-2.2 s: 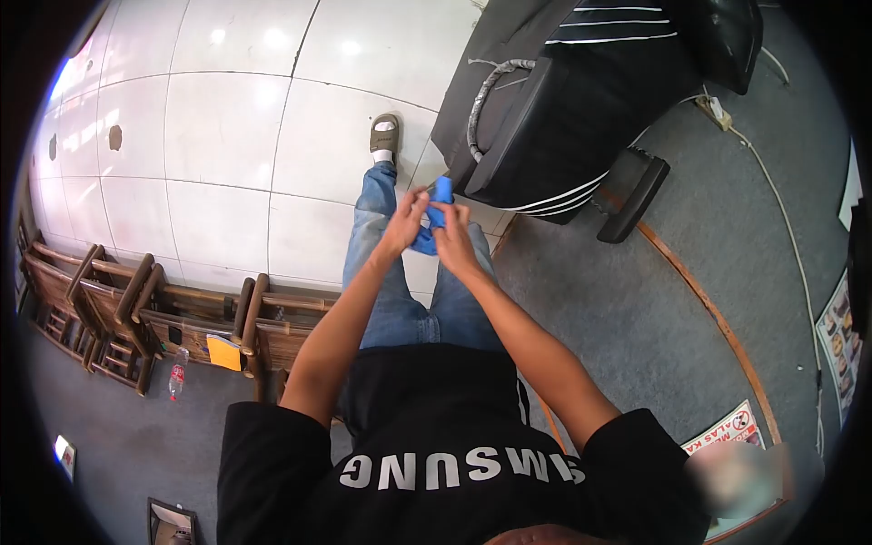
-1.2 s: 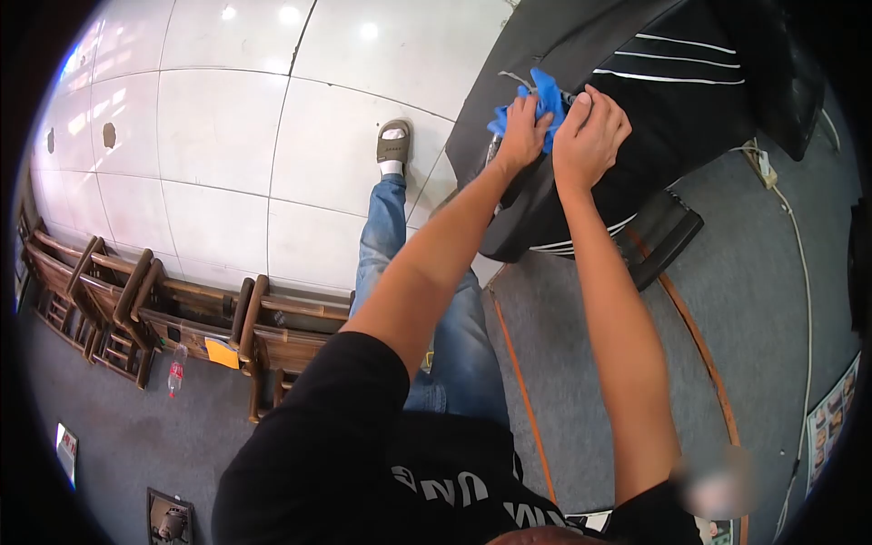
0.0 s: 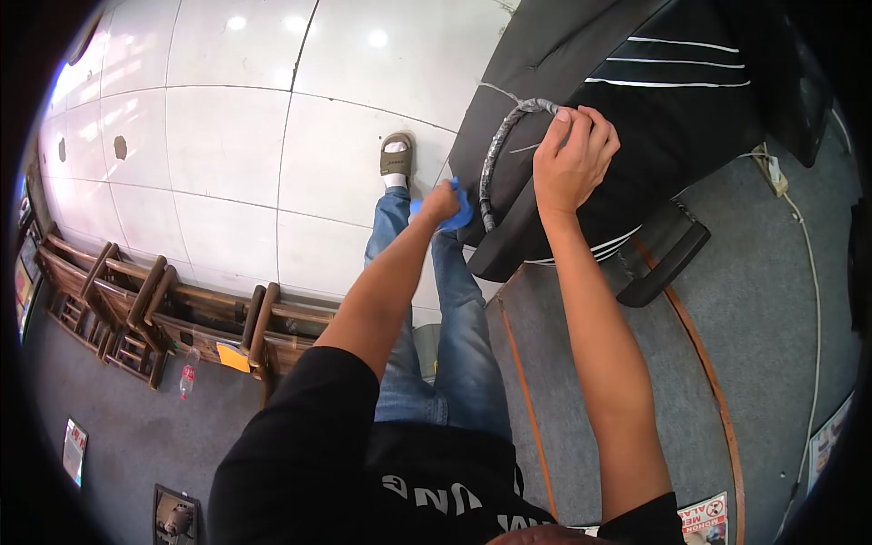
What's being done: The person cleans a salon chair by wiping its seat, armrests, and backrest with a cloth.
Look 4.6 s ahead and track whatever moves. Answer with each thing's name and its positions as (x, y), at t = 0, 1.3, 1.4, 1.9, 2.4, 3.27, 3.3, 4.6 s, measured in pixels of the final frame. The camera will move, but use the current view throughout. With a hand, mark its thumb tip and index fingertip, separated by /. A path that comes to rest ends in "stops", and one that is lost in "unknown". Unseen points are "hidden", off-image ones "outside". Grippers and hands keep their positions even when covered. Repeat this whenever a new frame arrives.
blue cleaning cloth: (456, 208) (491, 125) (490, 131) (487, 190) (488, 200) (448, 234) (445, 237) (476, 158)
left hand: (456, 191)/(449, 186) (490, 122)/(484, 123) (488, 131)/(481, 130) (486, 185)/(479, 188) (478, 196)/(480, 203) (452, 219)/(442, 219) (447, 222)/(437, 222) (482, 167)/(477, 158)

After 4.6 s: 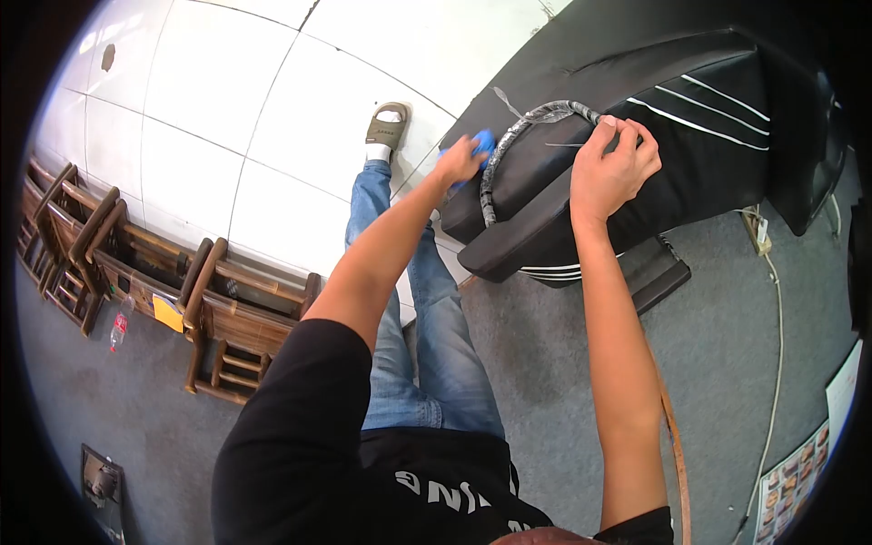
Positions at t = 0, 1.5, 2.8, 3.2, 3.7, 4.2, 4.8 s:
blue cleaning cloth: (481, 146) (446, 191) (469, 201) (470, 175) (449, 179) (448, 211) (452, 219)
left hand: (486, 157)/(480, 147) (443, 207)/(442, 195) (469, 210)/(468, 201) (470, 181)/(461, 178) (449, 180)/(440, 183) (449, 215)/(443, 216) (454, 225)/(449, 218)

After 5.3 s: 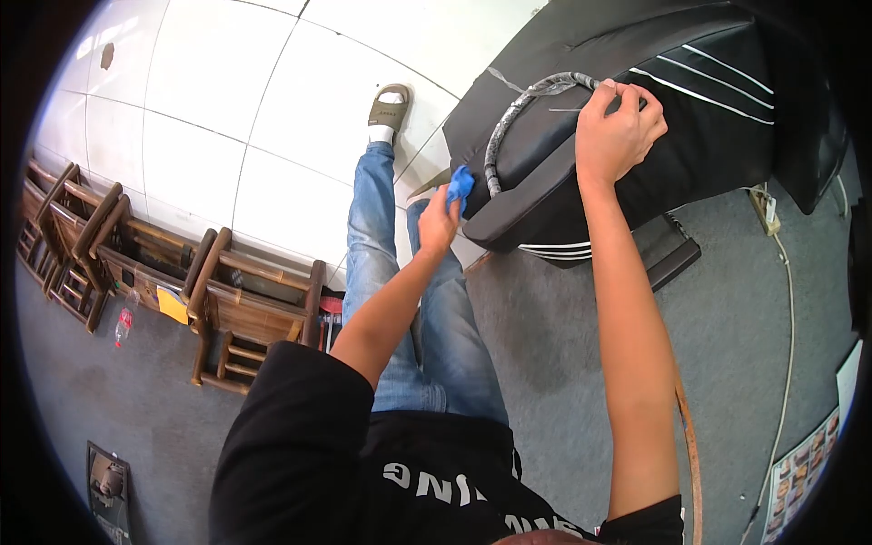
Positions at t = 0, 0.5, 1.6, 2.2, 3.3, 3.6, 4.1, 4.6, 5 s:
blue cleaning cloth: (459, 185) (446, 160) (508, 88) (483, 149) (480, 115) (478, 151) (516, 83) (485, 125) (526, 77)
left hand: (458, 195)/(452, 187) (441, 164)/(441, 164) (520, 96)/(519, 89) (486, 165)/(494, 160) (502, 134)/(509, 124) (489, 172)/(493, 161) (549, 91)/(546, 90) (513, 143)/(512, 135) (552, 87)/(548, 86)

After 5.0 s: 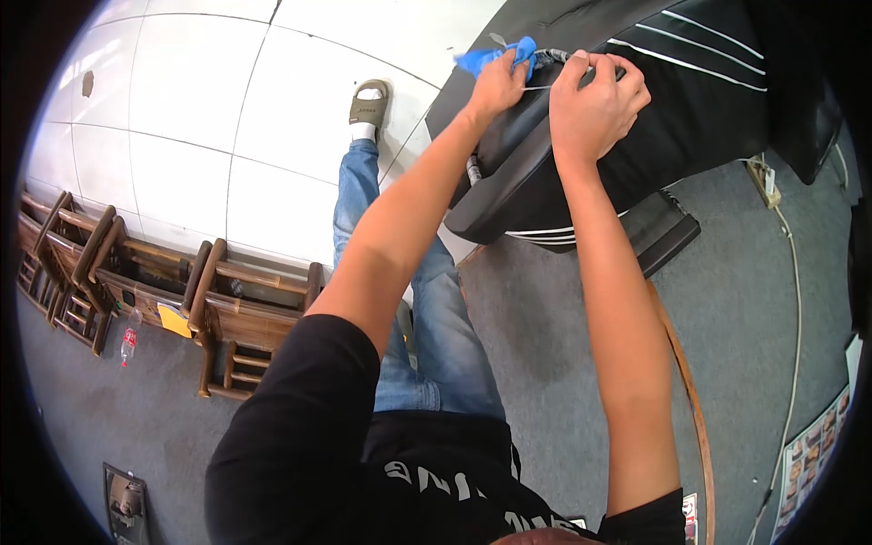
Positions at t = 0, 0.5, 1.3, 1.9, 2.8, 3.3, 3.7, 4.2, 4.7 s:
blue cleaning cloth: (499, 59) (463, 119) (480, 131) (495, 74) (452, 24) outside outside outside outside
left hand: (526, 66)/(523, 66) (479, 169)/(496, 156) (477, 164)/(489, 156) (524, 114)/(532, 95) (455, 3)/(455, 1) unknown

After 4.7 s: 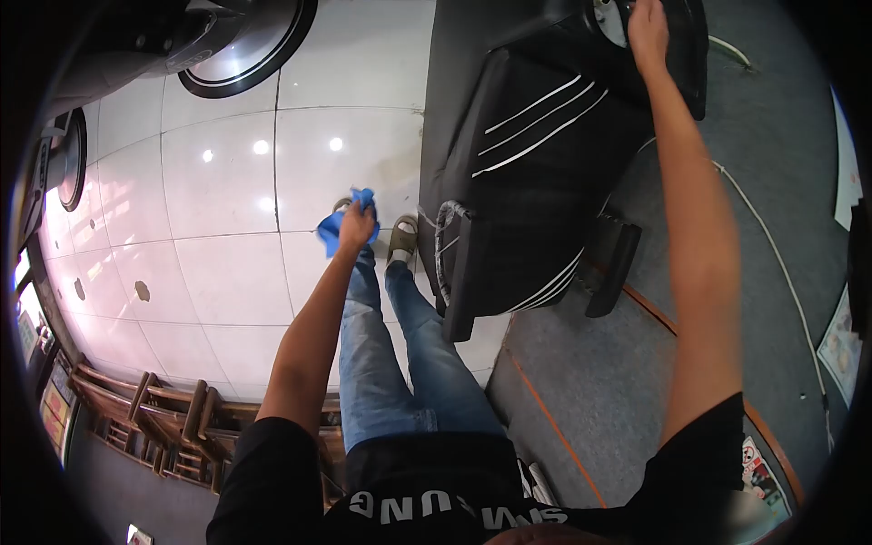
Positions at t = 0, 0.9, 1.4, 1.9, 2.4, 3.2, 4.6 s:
blue cleaning cloth: (346, 223) (425, 179) (422, 172) (425, 176) (425, 172) (426, 166) (451, 81)
left hand: (370, 206)/(365, 201) (439, 186)/(438, 180) (440, 180)/(438, 176) (442, 178)/(440, 168) (441, 179)/(441, 165) (440, 167)/(439, 158) (464, 98)/(465, 90)
right hand: outside outside/(596, 7) outside/(597, 6) outside/(596, 8) outside/(620, 3) stops

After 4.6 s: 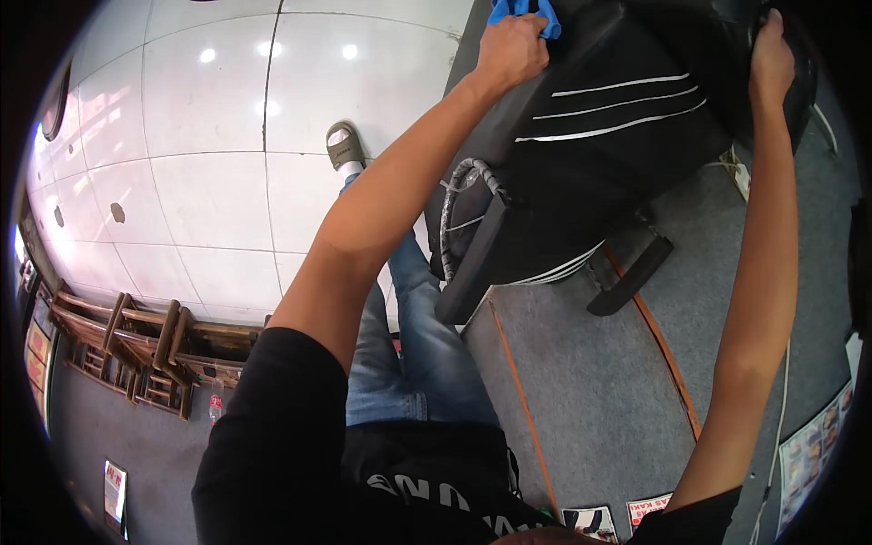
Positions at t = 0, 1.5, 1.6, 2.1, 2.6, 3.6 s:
blue cleaning cloth: (525, 15) outside outside (447, 117) (467, 88) (456, 146)
left hand: (536, 42)/(539, 31) (575, 20)/(581, 10) (569, 23)/(572, 12) (471, 141)/(468, 128) (477, 120)/(477, 105) (464, 152)/(471, 140)

